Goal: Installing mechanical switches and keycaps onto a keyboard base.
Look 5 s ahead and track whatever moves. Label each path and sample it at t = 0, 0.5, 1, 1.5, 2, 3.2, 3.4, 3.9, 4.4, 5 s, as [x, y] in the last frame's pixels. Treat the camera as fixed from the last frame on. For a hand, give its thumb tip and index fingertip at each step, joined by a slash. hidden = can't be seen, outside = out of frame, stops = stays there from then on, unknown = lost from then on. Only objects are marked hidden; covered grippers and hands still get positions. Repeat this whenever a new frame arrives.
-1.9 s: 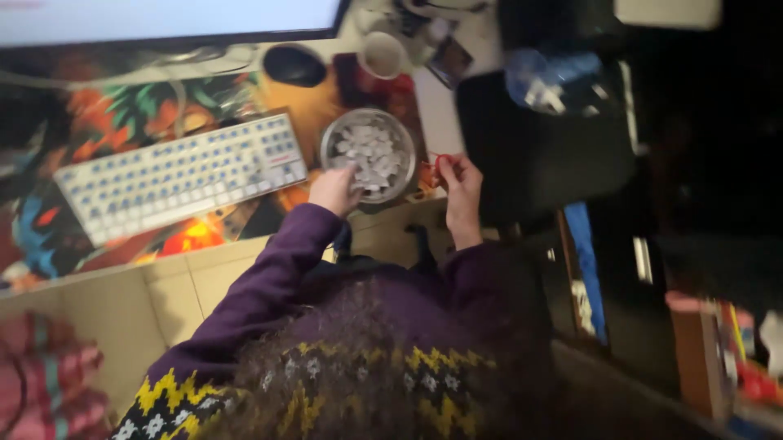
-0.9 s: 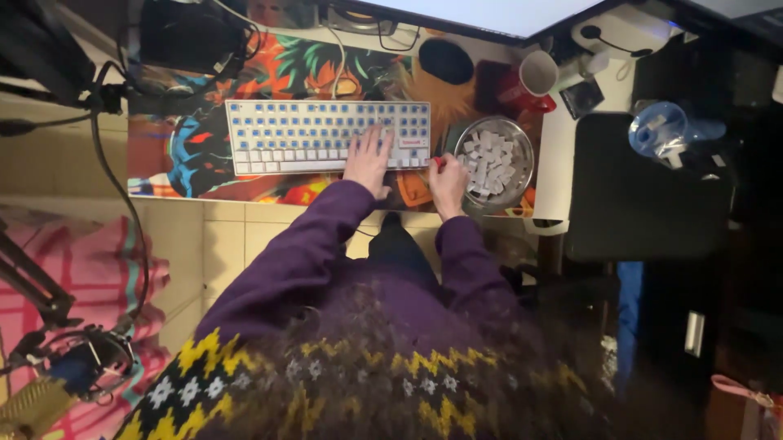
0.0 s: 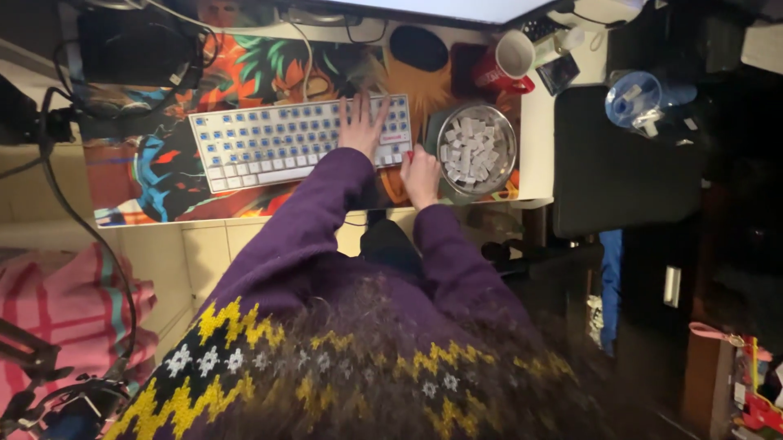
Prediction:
red keycap puller: [409, 155] [461, 119] [385, 142] [405, 142] [431, 157] [437, 142] [436, 142] [443, 173] [418, 162] [412, 165]
white keycap: hidden [447, 119] [370, 153] [395, 155] [415, 166] hidden hidden hidden hidden hidden
left hand: [376, 130]/[387, 94] [395, 161]/[390, 88] [382, 171]/[364, 148] [393, 180]/[386, 155] [422, 178]/[411, 167] [353, 182]/[343, 180] [349, 181]/[341, 178] [352, 180]/[342, 181] [369, 208]/[363, 200] [375, 202]/[369, 183]
right hand: [407, 152]/[413, 154] [460, 120]/[453, 127] [388, 143]/[383, 147] [400, 148]/[401, 152] [433, 156]/[430, 166] [437, 139]/[433, 147] [439, 140]/[434, 148] [452, 165]/[448, 176] [413, 160]/[418, 166] [408, 163]/[413, 167]

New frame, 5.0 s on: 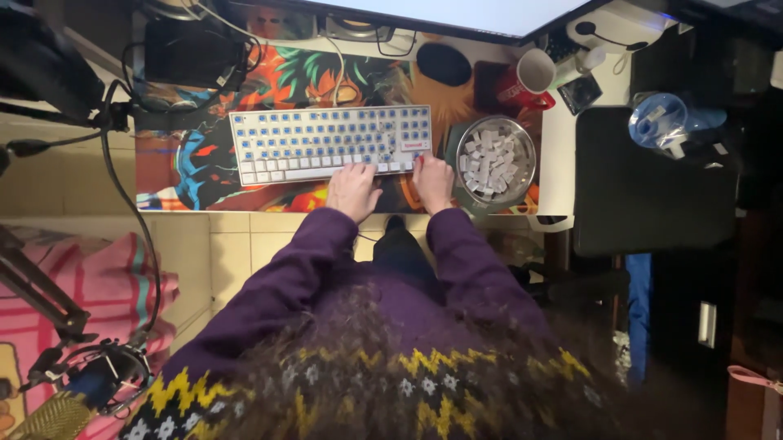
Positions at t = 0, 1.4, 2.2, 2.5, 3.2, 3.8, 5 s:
red keycap puller: [420, 160] [426, 128] [401, 146] [402, 149] [509, 172] [446, 141] [386, 164]
white keycap: hidden [416, 133] [386, 153] [386, 155] hidden hidden hidden
left hand: [379, 192]/[374, 173] [376, 169]/[371, 152] [390, 159]/[382, 143] [390, 157]/[384, 146] [434, 167]/[432, 155] [361, 189]/[367, 182] [329, 171]/[336, 115]
right hand: [415, 157]/[420, 162] [431, 131]/[423, 138] [403, 145]/[399, 153] [404, 149]/[402, 157] [514, 168]/[505, 175] [449, 137]/[444, 145] [382, 162]/[387, 165]

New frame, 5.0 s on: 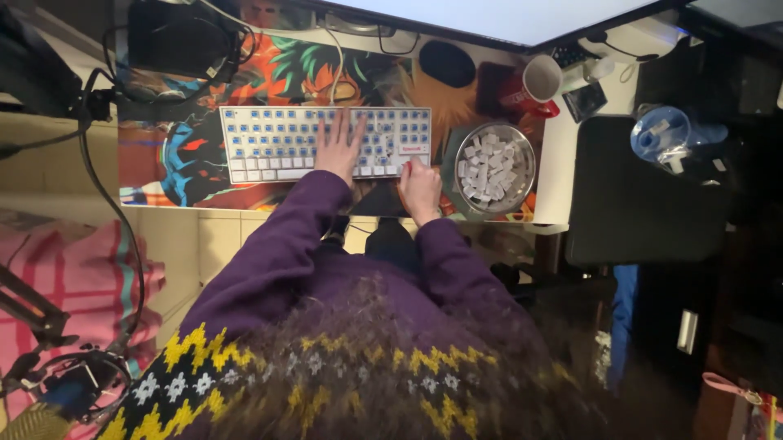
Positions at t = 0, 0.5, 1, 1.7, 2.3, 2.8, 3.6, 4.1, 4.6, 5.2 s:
red keycap puller: [409, 165] [438, 147] [457, 145] [491, 145] [504, 141] [406, 143] [388, 161] [389, 165] [407, 149] [420, 147]
left hand: [350, 171]/[361, 114] [359, 155]/[377, 108] [442, 157]/[441, 136] [406, 170]/[407, 154] [396, 181]/[389, 174] [359, 200]/[350, 192] [332, 188]/[323, 131] [345, 178]/[349, 106] [347, 151]/[364, 104] [376, 167]/[375, 161]
right hand: [404, 163]/[409, 166] [446, 145]/[446, 155] [462, 143]/[454, 152] [499, 143]/[490, 152] [512, 141]/[505, 150] [406, 137]/[414, 156] [382, 158]/[388, 162] [385, 160]/[390, 166] [407, 145]/[409, 155] [426, 144]/[423, 155]

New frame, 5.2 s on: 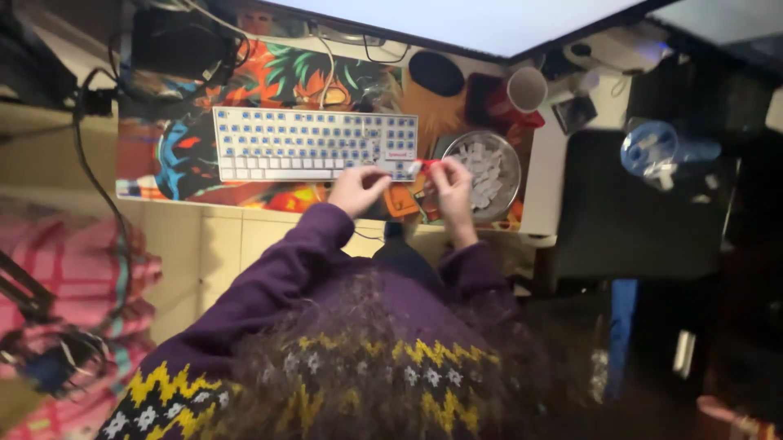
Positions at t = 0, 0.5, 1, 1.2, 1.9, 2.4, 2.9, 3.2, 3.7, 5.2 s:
red keycap puller: [431, 164] [389, 176] [412, 171] [450, 154] [383, 154] [347, 177] [333, 177] [328, 177] [369, 155] [368, 168]
white keycap: [415, 167] [376, 187] [366, 169] [389, 164] hidden hidden hidden hidden hidden hidden
white keycap: hidden hidden hidden hidden hidden hidden hidden hidden [354, 153] [349, 174]
left hand: [386, 180]/[385, 174] [384, 190]/[378, 183] [374, 174]/[365, 166] [395, 176]/[388, 156] [347, 215]/[333, 203] [283, 201]/[268, 156] [277, 189]/[285, 124] [281, 187]/[292, 122] [288, 172]/[300, 111] [346, 182]/[337, 166]
right hand: [437, 161]/[433, 171] [390, 176]/[393, 185] [412, 168]/[411, 178] [449, 153]/[447, 162] [383, 154]/[384, 165] [337, 176]/[345, 177] [328, 172]/[335, 180] [324, 174]/[329, 181] [370, 155]/[366, 167] [373, 164]/[368, 171]

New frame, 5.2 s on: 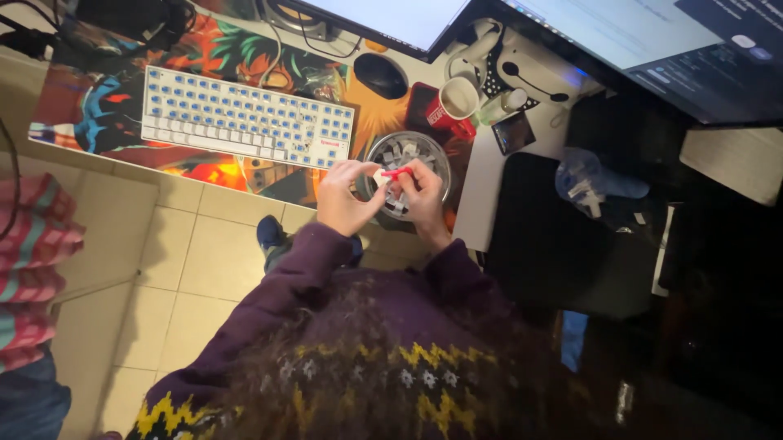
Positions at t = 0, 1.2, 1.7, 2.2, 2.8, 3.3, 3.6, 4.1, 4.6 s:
red keycap puller: [395, 175] [420, 163] [343, 162] [322, 183] [319, 187] [323, 190] [374, 177] [378, 175] [371, 167]
left hand: [382, 185]/[376, 169] [368, 207]/[363, 199] [289, 208]/[284, 198] [220, 200]/[211, 173] [274, 198]/[279, 137] [287, 171]/[307, 127] [300, 202]/[316, 128] [362, 195]/[359, 172] [357, 180]/[347, 165]
right hand: [400, 172]/[395, 177] [425, 160]/[422, 172] [339, 159]/[340, 171] [319, 178]/[324, 184] [315, 183]/[320, 190] [319, 187]/[324, 194] [378, 177]/[370, 184] [381, 175]/[375, 177] [373, 164]/[373, 173]

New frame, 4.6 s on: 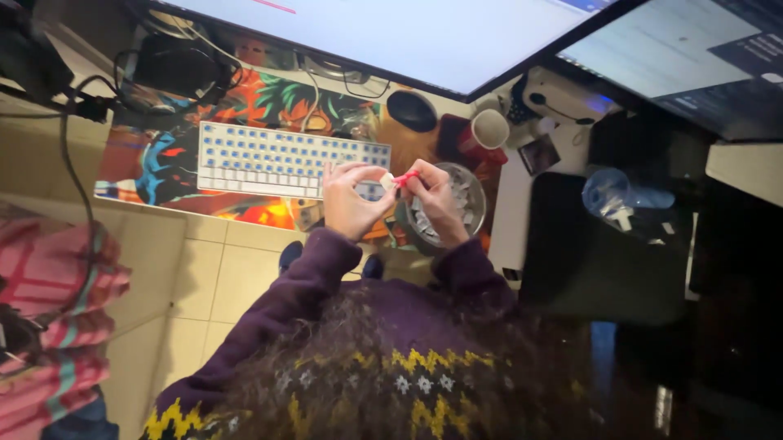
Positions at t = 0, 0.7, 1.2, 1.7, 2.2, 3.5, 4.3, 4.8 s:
red keycap puller: [404, 178] [489, 195] [447, 185] [366, 179] [330, 179] [353, 157] [319, 175] [349, 143]
left hand: [393, 190]/[382, 175] [427, 215]/[432, 189] [426, 198]/[426, 208] [338, 201]/[345, 207] [289, 213]/[277, 159] [293, 207]/[300, 134] [307, 180]/[317, 133] [309, 203]/[305, 131]
right hand: [406, 175]/[406, 184] [496, 191]/[489, 199] [452, 182]/[449, 188] [370, 177]/[372, 184] [332, 179]/[335, 179] [361, 158]/[362, 162] [321, 189]/[318, 182] [349, 141]/[350, 152]

